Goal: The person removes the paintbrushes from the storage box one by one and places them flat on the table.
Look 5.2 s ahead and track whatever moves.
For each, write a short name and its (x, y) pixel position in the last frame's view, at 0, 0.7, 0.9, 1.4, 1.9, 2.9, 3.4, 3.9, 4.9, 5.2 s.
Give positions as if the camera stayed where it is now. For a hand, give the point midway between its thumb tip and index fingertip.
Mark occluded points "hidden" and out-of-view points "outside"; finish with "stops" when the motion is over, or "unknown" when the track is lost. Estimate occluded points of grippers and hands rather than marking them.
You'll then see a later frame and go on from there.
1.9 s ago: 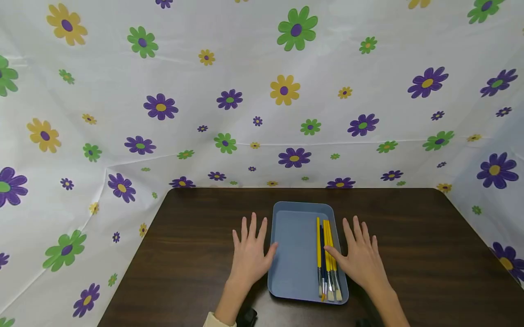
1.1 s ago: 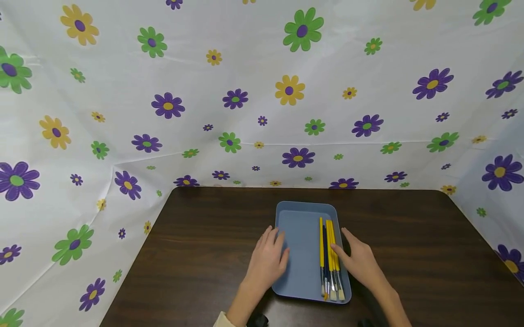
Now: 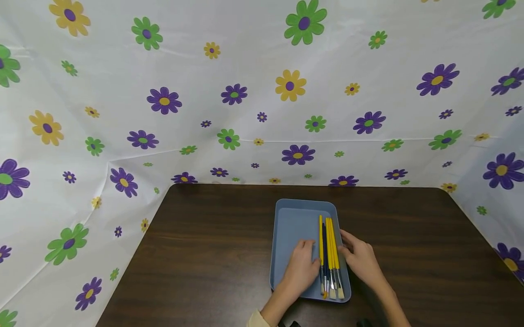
yellow-handled paintbrush: (321, 253) (321, 253) (321, 253) (321, 253) (321, 254) (321, 254) (320, 254) (317, 252) (314, 235) (304, 228)
left hand: (321, 251) (321, 252) (322, 252) (326, 254) (328, 256) (327, 257) (325, 257) (321, 255) (318, 243) (308, 236)

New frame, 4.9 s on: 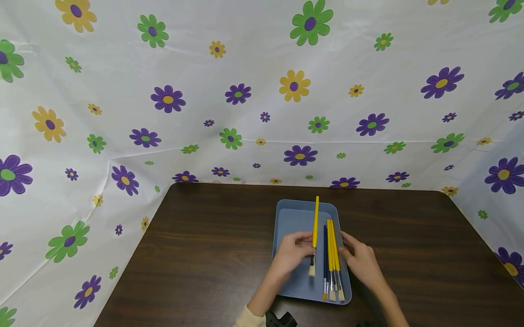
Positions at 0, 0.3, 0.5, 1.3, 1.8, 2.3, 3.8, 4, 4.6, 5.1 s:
yellow-handled paintbrush: (315, 236) (306, 229) (295, 226) (268, 224) (258, 228) (255, 234) (261, 234) stops
left hand: (320, 244) (310, 237) (299, 233) (271, 230) (262, 234) (259, 239) (259, 233) (262, 231) (273, 228) (286, 232)

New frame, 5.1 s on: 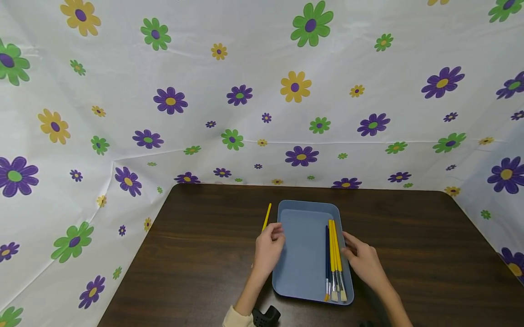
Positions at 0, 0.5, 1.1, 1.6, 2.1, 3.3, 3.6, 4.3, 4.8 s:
left hand: (287, 232) (309, 245) (324, 257) (333, 260) (335, 259) (341, 261) (341, 261) (343, 262) (337, 262)

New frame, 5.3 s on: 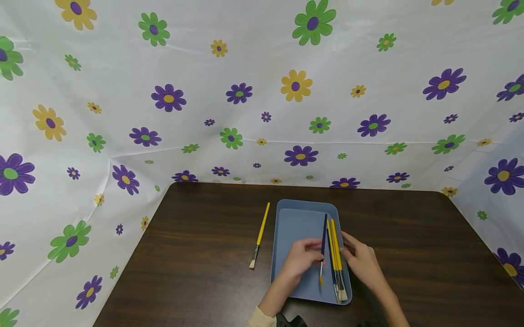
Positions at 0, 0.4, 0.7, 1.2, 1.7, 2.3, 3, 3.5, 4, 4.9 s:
dark blue paintbrush: (323, 249) (308, 238) (293, 233) (276, 230) (265, 228) (254, 230) (249, 234) stops
left hand: (328, 251) (311, 238) (296, 232) (279, 226) (268, 225) (256, 226) (251, 233) (250, 237) (249, 235) (256, 226)

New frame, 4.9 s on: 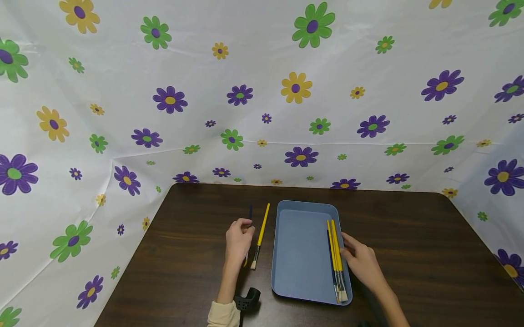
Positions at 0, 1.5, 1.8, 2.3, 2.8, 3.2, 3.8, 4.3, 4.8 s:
left hand: (256, 226) (314, 250) (320, 254) (326, 258) (338, 263) (344, 262) stops

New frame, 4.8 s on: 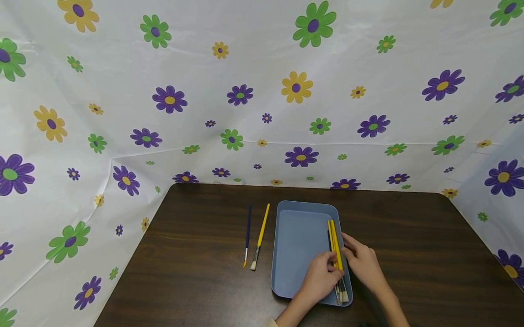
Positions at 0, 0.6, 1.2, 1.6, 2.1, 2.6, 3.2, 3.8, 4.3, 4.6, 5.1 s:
yellow-handled paintbrush: (340, 261) (340, 260) (341, 261) (336, 255) (321, 243) (306, 232) (288, 224) (278, 220) (270, 219) (263, 217) (259, 217)
left hand: (347, 265) (348, 267) (348, 268) (343, 263) (329, 250) (312, 238) (294, 229) (283, 225) (275, 223) (268, 223) (263, 222)

